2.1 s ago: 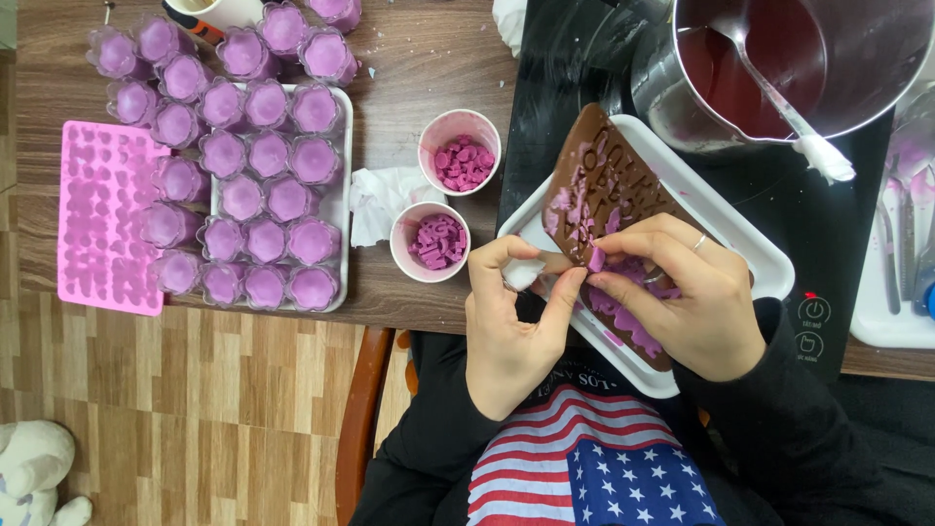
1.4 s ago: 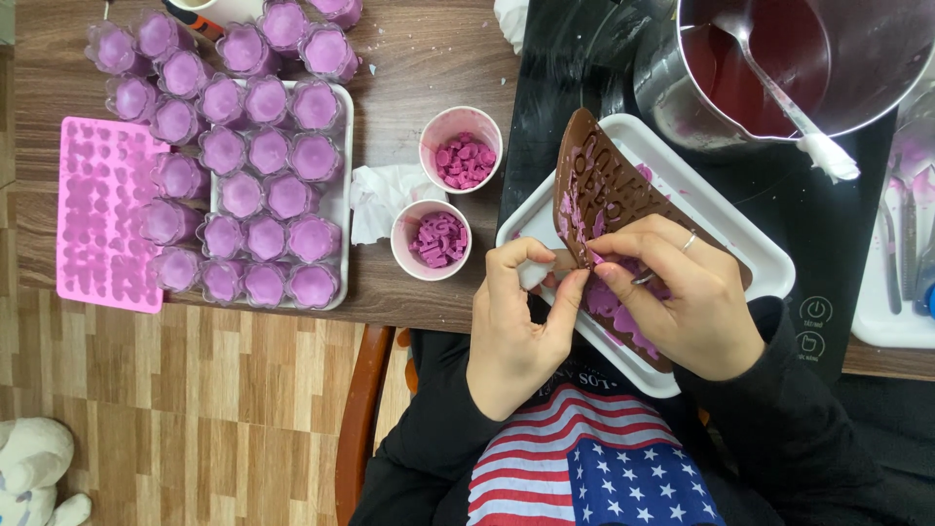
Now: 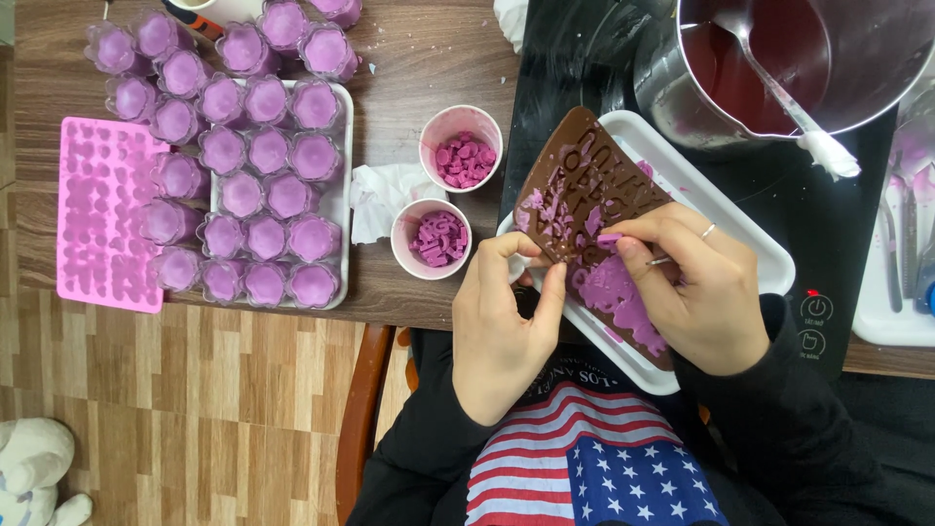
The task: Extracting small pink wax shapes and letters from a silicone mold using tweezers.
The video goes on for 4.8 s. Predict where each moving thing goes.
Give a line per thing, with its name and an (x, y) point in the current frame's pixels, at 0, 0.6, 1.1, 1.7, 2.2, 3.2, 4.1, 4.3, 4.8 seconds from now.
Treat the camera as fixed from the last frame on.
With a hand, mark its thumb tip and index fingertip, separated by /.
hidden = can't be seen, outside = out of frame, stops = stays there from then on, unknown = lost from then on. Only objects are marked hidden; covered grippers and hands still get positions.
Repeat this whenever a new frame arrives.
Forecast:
metal tweezers: (660, 262) (692, 252) (696, 259) (746, 242) (754, 254) (771, 257) (759, 294) (755, 295) (726, 309)
small pink wax letter: (609, 238) (634, 248) (637, 270) (636, 284) (639, 289) (623, 276) (623, 283) stops
left hand: (562, 268)/(533, 245) (570, 265)/(549, 241) (639, 292)/(643, 240) (645, 310)/(629, 264) (651, 311)/(639, 266) (633, 297)/(629, 254) (627, 307)/(628, 259) (627, 306)/(629, 258) (630, 299)/(627, 259)
right hand: (621, 241)/(613, 229) (644, 247)/(640, 249) (643, 267)/(644, 261) (743, 225)/(701, 273) (790, 219)/(741, 283) (842, 223)/(755, 265) (812, 331)/(755, 276) (798, 330)/(752, 276) (754, 362)/(729, 312)

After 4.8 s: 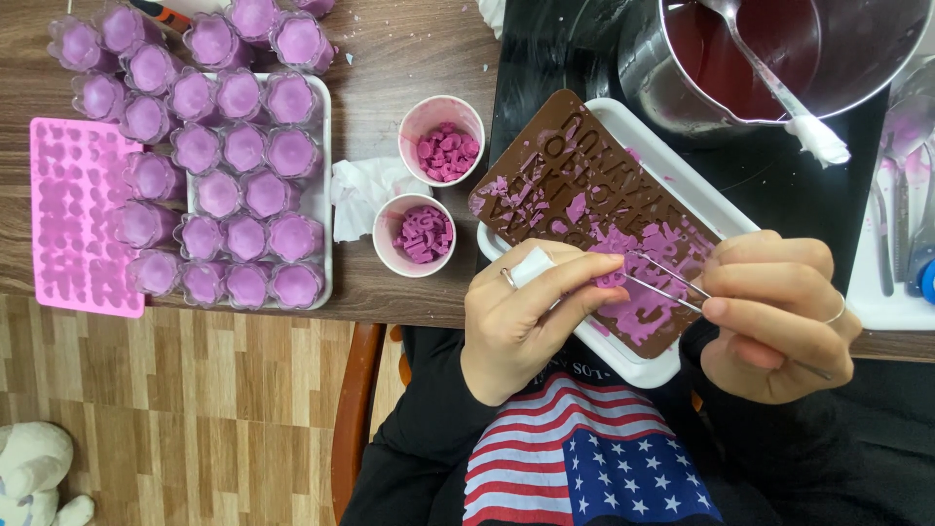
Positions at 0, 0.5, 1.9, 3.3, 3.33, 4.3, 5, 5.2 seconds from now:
metal tweezers: (716, 304) (709, 310) (719, 321) (711, 321) (711, 321) (720, 320) (715, 332) (712, 329)
left hand: (618, 295)/(613, 254) (621, 297)/(616, 255) (627, 315)/(615, 277) stops
right hand: (744, 359)/(720, 306) (725, 357)/(706, 314) (776, 378)/(722, 318) (752, 386)/(705, 324) (748, 387)/(705, 325) (777, 388)/(724, 322) (725, 364)/(718, 337) (743, 393)/(708, 334)

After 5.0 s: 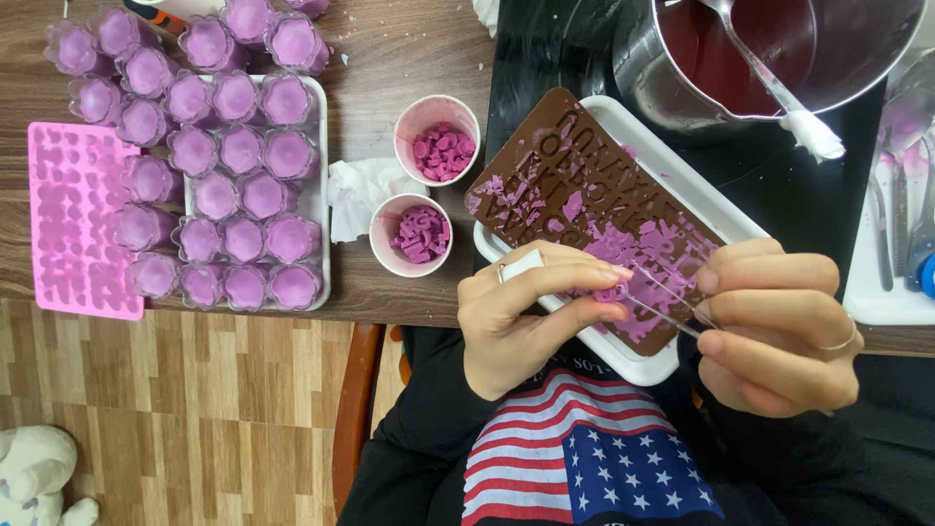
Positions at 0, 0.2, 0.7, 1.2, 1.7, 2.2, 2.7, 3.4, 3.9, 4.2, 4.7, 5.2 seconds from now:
metal tweezers: (711, 329) (708, 326) (715, 314) (726, 315) (702, 322) (700, 317) (697, 321) (700, 321) (729, 323) (724, 326) (729, 323) (748, 301)
left hand: (625, 313)/(608, 275) (627, 314)/(610, 275) (631, 313)/(603, 280) (632, 315)/(597, 280) (627, 308)/(582, 275) (629, 306)/(572, 283) (627, 303)/(576, 290) (627, 303)/(566, 295) (630, 305)/(567, 293) (632, 308)/(564, 295) (631, 312)/(560, 293) (614, 320)/(562, 277)
right hand: (722, 360)/(715, 334) (739, 389)/(704, 330) (773, 370)/(716, 315) (799, 383)/(738, 315) (725, 380)/(697, 326) (745, 379)/(695, 317) (728, 383)/(689, 322) (745, 387)/(698, 320) (811, 394)/(743, 323) (809, 396)/(737, 326) (821, 404)/(744, 327) (852, 341)/(765, 300)

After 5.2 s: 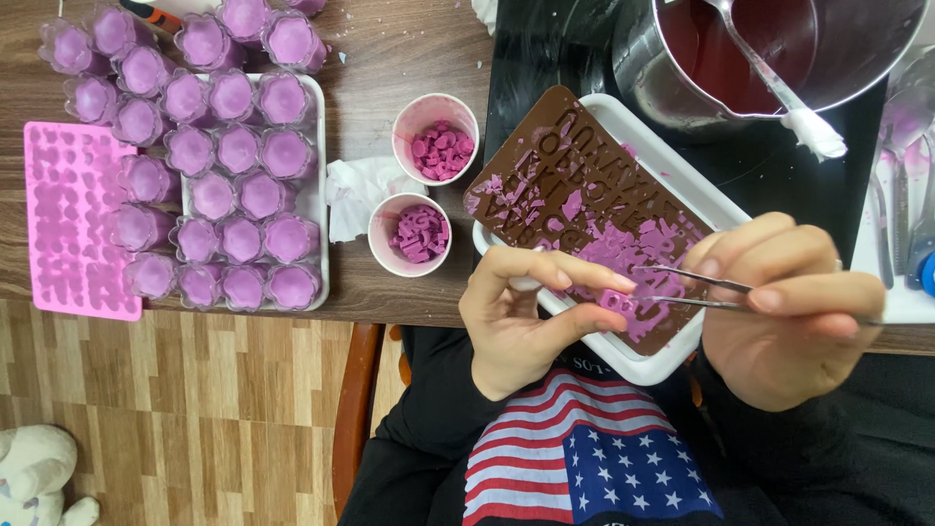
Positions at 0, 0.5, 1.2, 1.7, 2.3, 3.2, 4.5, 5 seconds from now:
metal tweezers: (748, 298) (737, 305) (720, 325) (720, 330) (737, 325) (731, 278) (738, 273) (740, 274)
right hand: (852, 337)/(765, 296) (838, 344)/(749, 304) (789, 386)/(717, 325) (790, 400)/(730, 331) (853, 400)/(764, 329) (814, 280)/(734, 286) (820, 267)/(739, 281) (820, 267)/(740, 281)

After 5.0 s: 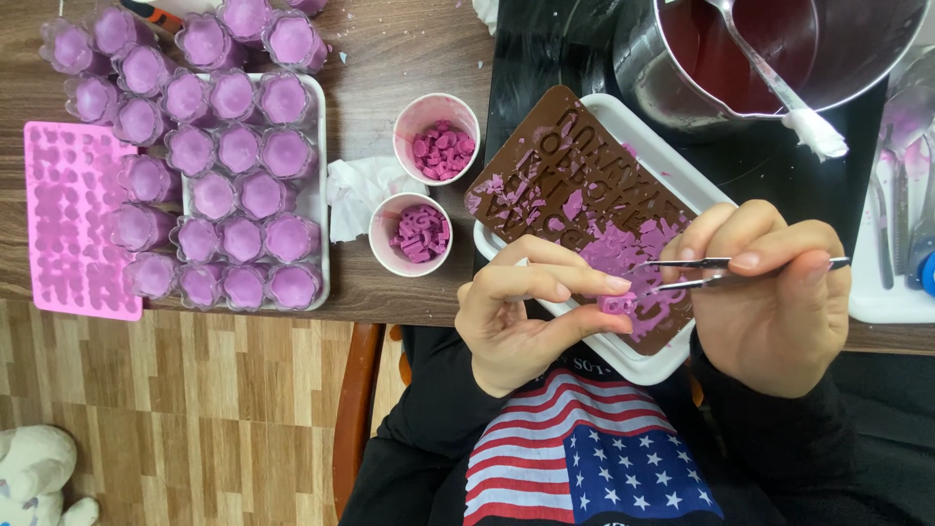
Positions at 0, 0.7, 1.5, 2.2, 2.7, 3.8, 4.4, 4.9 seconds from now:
metal tweezers: (742, 272) (742, 274) (712, 283) (509, 286) (507, 277) (690, 244) (673, 255) (686, 259)
small pink wax letter: (618, 302) (617, 302) (548, 304) (382, 249) hidden hidden hidden hidden
left hand: (625, 325)/(556, 287) (629, 327)/(560, 289) (556, 321)/(491, 292) (380, 262)/(354, 248) (374, 241)/(360, 231) (521, 271)/(488, 257) (520, 263)/(476, 216) (529, 267)/(469, 224)
right hand: (822, 265)/(742, 279) (816, 264)/(744, 294) (761, 310)/(700, 276) (501, 300)/(487, 270) (500, 293)/(487, 264) (678, 246)/(688, 234) (649, 257)/(670, 241) (705, 263)/(679, 245)

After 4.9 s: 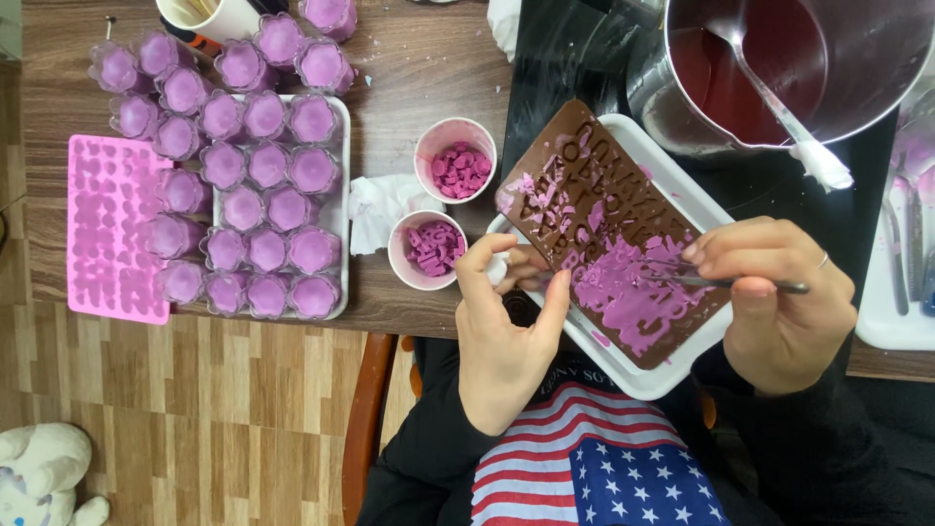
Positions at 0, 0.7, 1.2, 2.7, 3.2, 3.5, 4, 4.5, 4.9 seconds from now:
metal tweezers: (723, 278) (642, 304) (642, 298) (638, 291) (649, 275) (668, 274) (673, 280) (664, 293) hidden
small pink wax letter: (571, 259) (571, 259) (585, 270) (587, 260) (600, 249) (611, 248) (617, 265) (600, 297) (556, 310)
left hand: (566, 280)/(511, 238) (565, 287)/(507, 247) (574, 290)/(526, 278) (575, 289)/(527, 285) (570, 288)/(524, 281) (563, 281)/(527, 268) (588, 288)/(570, 247) (612, 321)/(602, 277) (592, 328)/(571, 284)
right hand: (744, 282)/(714, 264) (597, 290)/(597, 256) (596, 292)/(598, 258) (604, 272)/(605, 258) (618, 255)/(620, 245) (626, 251)/(629, 244) (635, 265)/(634, 263) (628, 289)/(619, 281) (610, 309)/(602, 283)

